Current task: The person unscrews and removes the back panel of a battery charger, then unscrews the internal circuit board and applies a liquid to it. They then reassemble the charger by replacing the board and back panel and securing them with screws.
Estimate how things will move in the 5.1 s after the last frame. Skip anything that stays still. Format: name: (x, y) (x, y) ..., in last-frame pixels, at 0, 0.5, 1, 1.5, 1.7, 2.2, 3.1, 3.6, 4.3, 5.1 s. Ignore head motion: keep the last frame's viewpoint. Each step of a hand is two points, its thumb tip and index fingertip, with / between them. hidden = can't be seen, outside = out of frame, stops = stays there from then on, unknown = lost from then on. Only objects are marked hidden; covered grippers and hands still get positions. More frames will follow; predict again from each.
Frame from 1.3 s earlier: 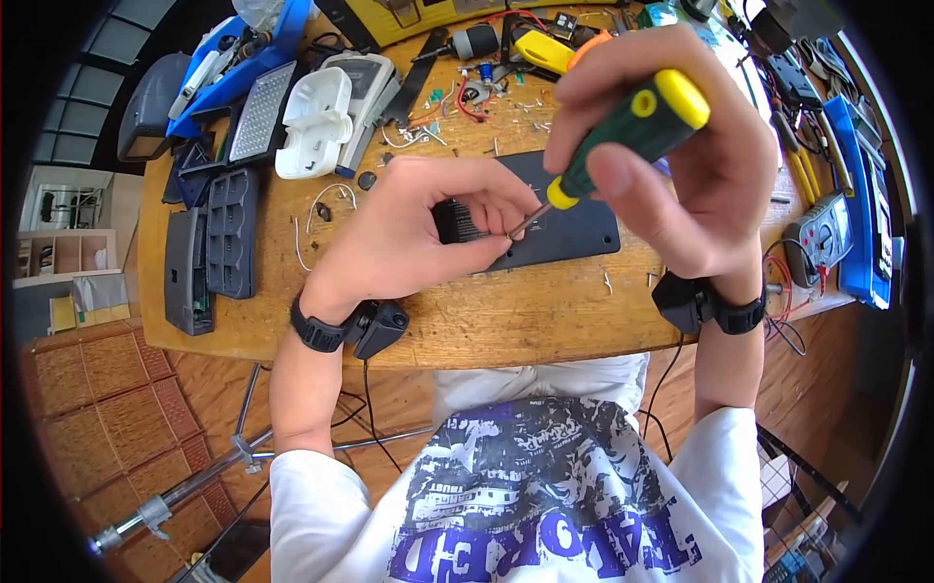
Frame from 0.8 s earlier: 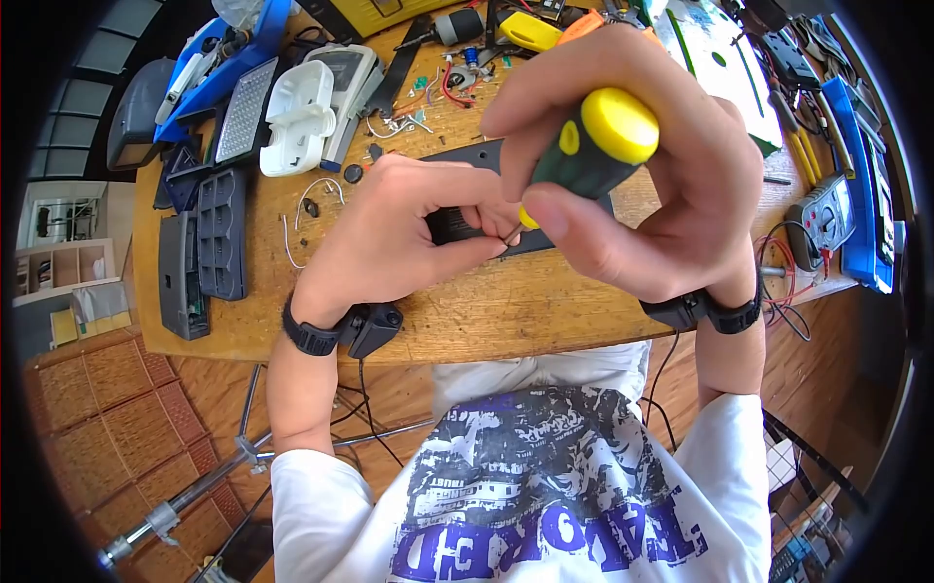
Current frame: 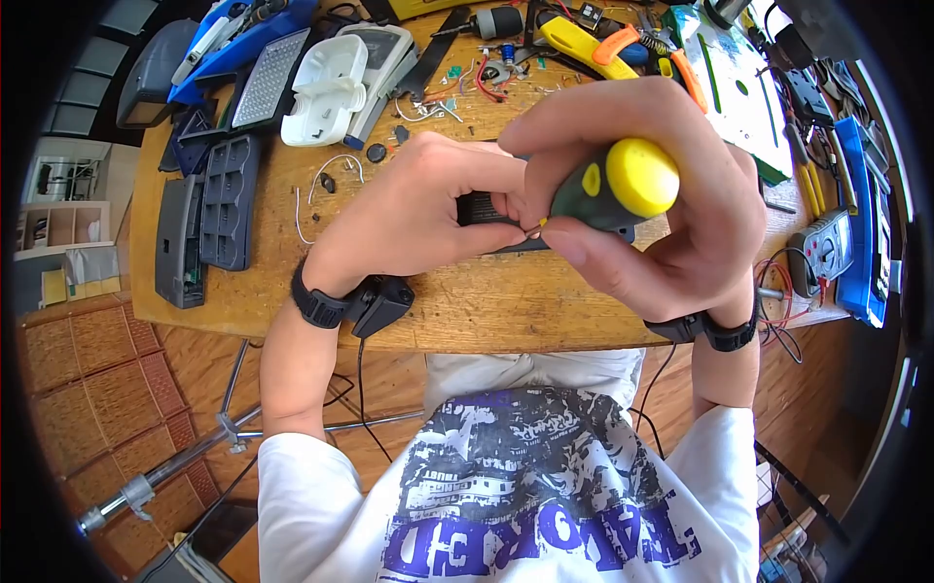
green and yellow screwdriver: (601, 191) (585, 178) (561, 168) (560, 175) (557, 175) (576, 184) (535, 202) (523, 198) (537, 200) (547, 203)
small metal screw: (527, 236) (514, 241) hidden hidden hidden hidden (456, 263) (438, 269) (447, 266) (460, 263)
left hand: (516, 232)/(517, 213) (504, 196)/(526, 183) (531, 227)/(536, 199) (538, 228)/(536, 197) (537, 234)/(542, 201) (537, 259)/(548, 191) (485, 256)/(529, 143) (483, 255)/(527, 136) (482, 250)/(523, 138) (483, 249)/(519, 149)
right hand: (557, 206)/(531, 113) (535, 208)/(512, 103) (506, 233)/(536, 72) (544, 238)/(570, 69) (558, 227)/(576, 58) (567, 240)/(596, 104) (521, 215)/(533, 157) (507, 234)/(502, 163) (522, 226)/(507, 152) (542, 220)/(533, 182)

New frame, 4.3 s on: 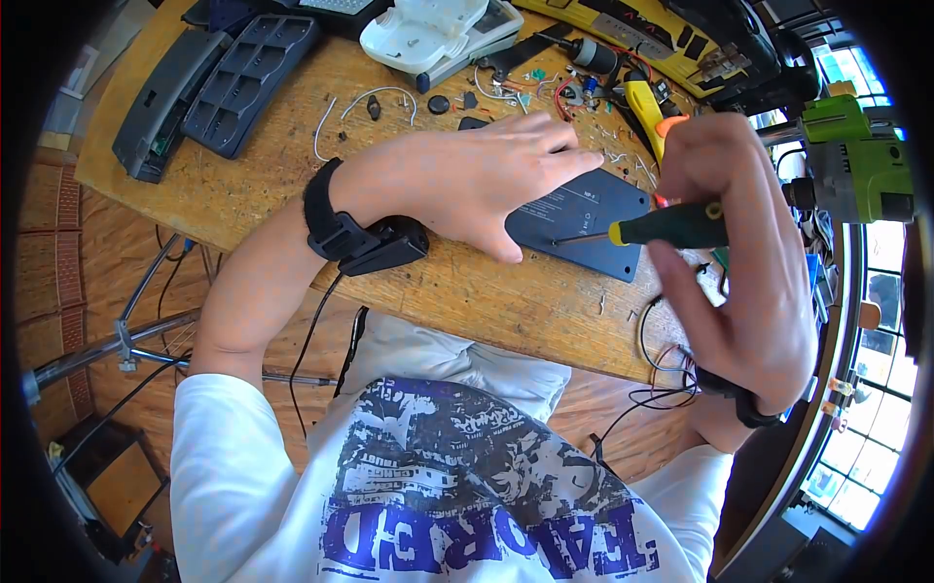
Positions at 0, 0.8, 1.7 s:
green and yellow screwdriver: (668, 227) (657, 231) (652, 242)
right hand: (632, 239)/(676, 188) (635, 240)/(666, 214) (640, 251)/(655, 226)

